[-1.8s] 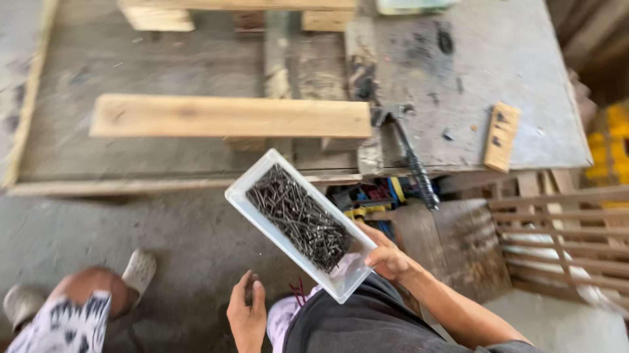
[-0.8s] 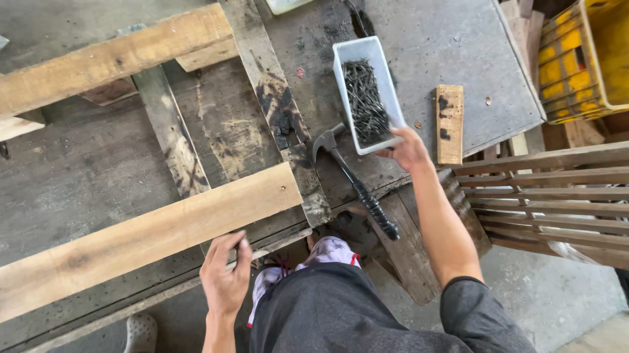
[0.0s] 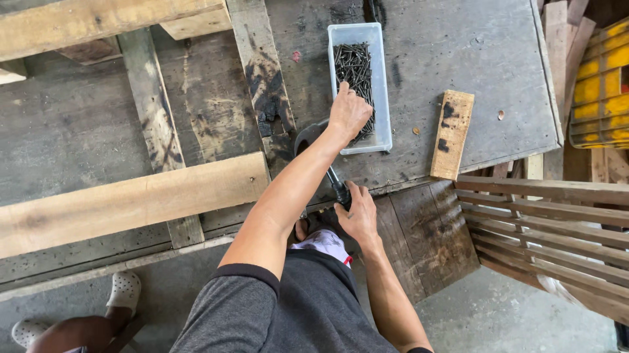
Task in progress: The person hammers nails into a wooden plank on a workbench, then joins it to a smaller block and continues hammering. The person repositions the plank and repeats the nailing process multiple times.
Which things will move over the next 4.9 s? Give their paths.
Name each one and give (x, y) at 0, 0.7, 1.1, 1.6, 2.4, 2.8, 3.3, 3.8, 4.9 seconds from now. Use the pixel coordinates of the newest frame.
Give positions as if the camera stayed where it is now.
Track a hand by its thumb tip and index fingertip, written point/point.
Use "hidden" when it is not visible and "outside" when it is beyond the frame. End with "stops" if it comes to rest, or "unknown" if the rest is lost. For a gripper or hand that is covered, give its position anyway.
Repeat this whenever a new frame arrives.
claw hammer with black grip: (335, 182) (331, 175) (337, 180) (337, 201) (338, 219) (347, 213) (349, 210) (350, 210) (314, 215)
steel nail: hidden (329, 102) (224, 190) (231, 187) (229, 168) (246, 176) (242, 170) (244, 172) (255, 172)
left hand: (359, 110)/(357, 117) (319, 98)/(316, 96) (222, 198)/(213, 197) (231, 183)/(227, 185) (249, 162)/(251, 149) (267, 162)/(267, 155) (263, 161)/(261, 156) (266, 163)/(262, 158) (272, 162)/(273, 154)
right hand: (338, 205)/(348, 180) (330, 193)/(341, 174) (335, 184)/(342, 169) (338, 195)/(336, 187) (341, 204)/(340, 206) (349, 202)/(344, 193) (349, 201)/(344, 195) (352, 202)/(344, 197) (325, 212)/(328, 194)

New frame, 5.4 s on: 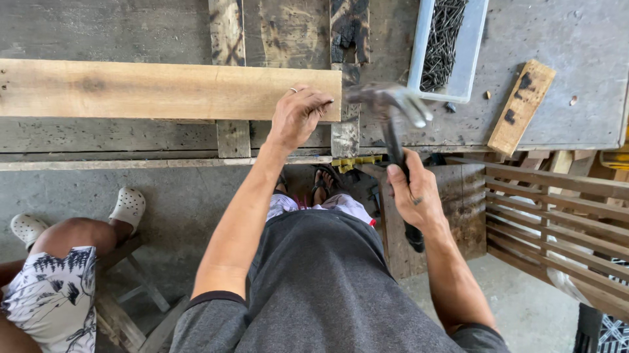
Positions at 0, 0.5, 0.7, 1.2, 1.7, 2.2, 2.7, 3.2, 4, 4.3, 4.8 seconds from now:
claw hammer with black grip: (398, 162) (393, 201) (392, 206) (384, 198) (353, 180) (346, 171) (365, 177) (365, 184) (381, 183) (395, 181) (393, 178)
left hand: (331, 107)/(331, 99) (293, 136)/(305, 67) (288, 137)/(293, 68) (285, 137)/(290, 71) (282, 139)/(283, 74) (279, 136)/(285, 74) (281, 139)/(282, 76) (302, 137)/(296, 71) (315, 134)/(309, 73) (317, 135)/(313, 71) (321, 138)/(315, 72)
right hand: (391, 165)/(395, 153) (389, 203)/(385, 194) (389, 207)/(385, 198) (383, 196)/(372, 192) (353, 174)/(341, 176) (347, 165)/(335, 166) (363, 173)/(352, 173) (366, 175)/(355, 178) (381, 172)/(369, 174) (391, 179)/(384, 176) (385, 178)/(389, 175)

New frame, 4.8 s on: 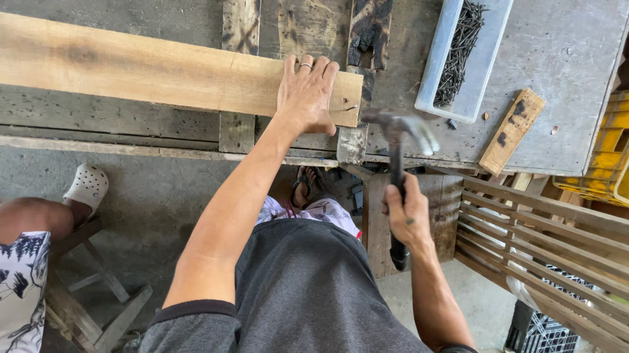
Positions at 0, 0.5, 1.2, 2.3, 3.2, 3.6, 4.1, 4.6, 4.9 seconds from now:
claw hammer with black grip: (397, 184) (394, 178) (449, 168) (591, 226) (494, 167) (390, 166) outside (412, 180) (409, 176)
long light wooden plank: (167, 73) (168, 73) (167, 73) (160, 73) (161, 69) (156, 71) (138, 71) (157, 78) (157, 78)
left hand: (329, 137)/(330, 67) (315, 125)/(317, 20) (316, 136)/(321, 61) (315, 130)/(322, 62) (319, 131)/(322, 52) (314, 123)/(320, 47) (314, 121)/(321, 44) (428, 102)/(439, 77) (457, 62)/(447, 69)
right hand: (390, 185)/(392, 181) (387, 180)/(398, 173) (434, 191)/(435, 180) (575, 224)/(558, 193) (472, 185)/(459, 175) (388, 164)/(398, 165) outside (399, 178)/(408, 180) (395, 172)/(403, 176)

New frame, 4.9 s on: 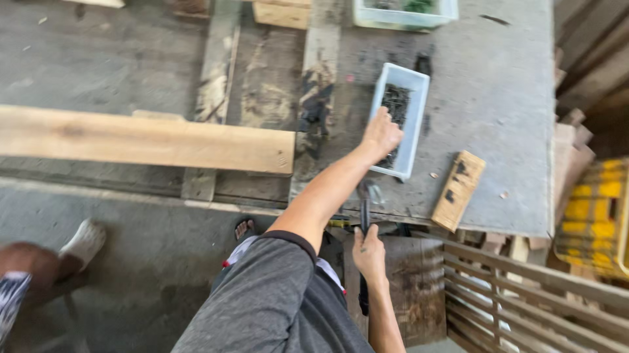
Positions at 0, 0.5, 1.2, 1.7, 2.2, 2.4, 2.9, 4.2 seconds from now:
claw hammer with black grip: (366, 230) (374, 236) (301, 228) (358, 201) (334, 183) stops
long light wooden plank: (133, 140) (133, 140) (142, 143) (137, 143) (137, 140) (141, 132) (141, 154) (159, 147)
light wooden block: (157, 116) (157, 116) (157, 116) (157, 116) (178, 168) (179, 164) (161, 181) (142, 171)
steel nail: hidden (303, 162) (234, 159) (187, 157) hidden hidden hidden hidden
left hand: (396, 132)/(390, 139) (304, 162)/(305, 157) (258, 126)/(255, 126) (187, 160)/(188, 152) (207, 174)/(159, 152) (217, 164)/(161, 151) (203, 182)/(148, 164) (116, 198)/(121, 187)
right hand: (357, 229)/(367, 233) (366, 225)/(375, 228) (302, 236)/(309, 223) (353, 212)/(364, 206) (273, 183)/(267, 123) (283, 187)/(274, 129) (277, 196)/(265, 142) (247, 187)/(269, 134)

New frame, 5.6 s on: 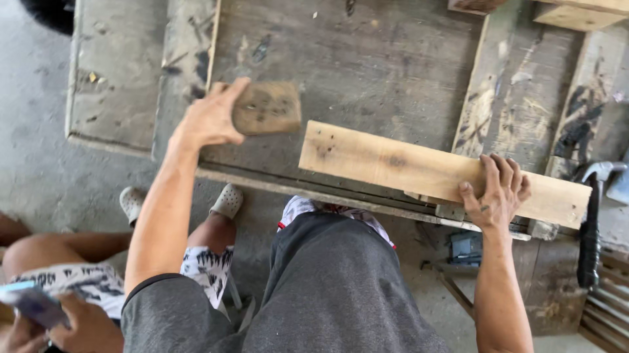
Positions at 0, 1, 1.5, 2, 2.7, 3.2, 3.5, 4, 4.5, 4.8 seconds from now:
long light wooden plank: (444, 176) (436, 162) (438, 161) (445, 139) (446, 131) (453, 127) stops
dark wooden block with nail holes: (265, 108) (378, 167) (377, 172) (385, 154) (358, 146) (365, 132) (363, 135) (358, 139) (366, 143) (364, 145)
light wooden block: (425, 198) (425, 198) (425, 198) (425, 198) (425, 198) (425, 198) (427, 174) (407, 173) (390, 181) (400, 179)
brown wooden block: hidden (527, 213) (539, 223) (536, 217) (526, 213) (526, 208) (520, 205) stops
left hand: (238, 141)/(244, 75) (374, 175)/(352, 148) (378, 181)/(372, 136) (374, 180)/(364, 111) (363, 170)/(321, 129) (365, 173)/(324, 130) (366, 157)/(338, 110) (351, 156)/(347, 111) (361, 165)/(343, 118) (356, 179)/(327, 127)
right hand: (459, 183)/(484, 158) (453, 160)/(480, 135) (426, 190)/(453, 129) (431, 168)/(468, 111) (426, 152)/(464, 105) (443, 161)/(478, 142) (411, 182)/(443, 159) (411, 169)/(418, 148) (403, 165)/(413, 153) (375, 195)/(415, 167)

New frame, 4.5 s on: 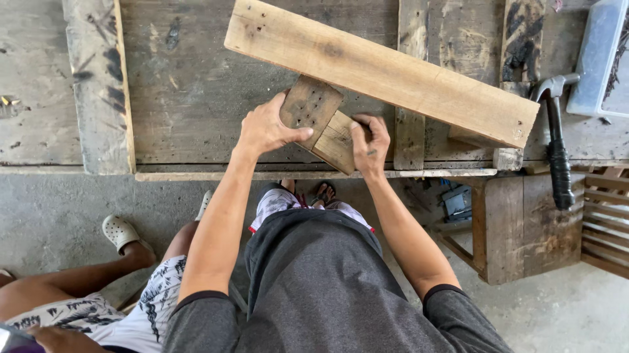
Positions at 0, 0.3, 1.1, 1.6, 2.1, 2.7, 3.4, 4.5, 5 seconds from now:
long light wooden plank: (381, 73) (381, 73) (387, 79) (385, 114) (384, 116) (383, 109) (379, 109) (369, 109) (365, 106)
dark wooden block with nail holes: (310, 110) (305, 112) (253, 111) (227, 111) (236, 120) (244, 131) (262, 133) (250, 111) (251, 113)
light wooden block: (339, 142) (349, 138) (368, 146) stops
brown wooden block: (474, 137) (474, 137) (477, 131) hidden hidden (471, 142) (472, 148) (436, 150) hidden
left hand: (309, 134)/(285, 92) (307, 149)/(267, 103) (238, 148)/(217, 85) (233, 143)/(223, 83) (252, 147)/(241, 83) (247, 141)/(227, 69) (235, 116)/(226, 108) (269, 121)/(256, 113) (275, 124)/(262, 117)
right hand: (353, 125)/(361, 111) (333, 162)/(365, 124) (338, 119)/(372, 43) (351, 149)/(364, 77) (352, 155)/(361, 87) (346, 149)/(357, 78) (316, 145)/(310, 78) (315, 132)/(295, 69) (320, 136)/(305, 71)

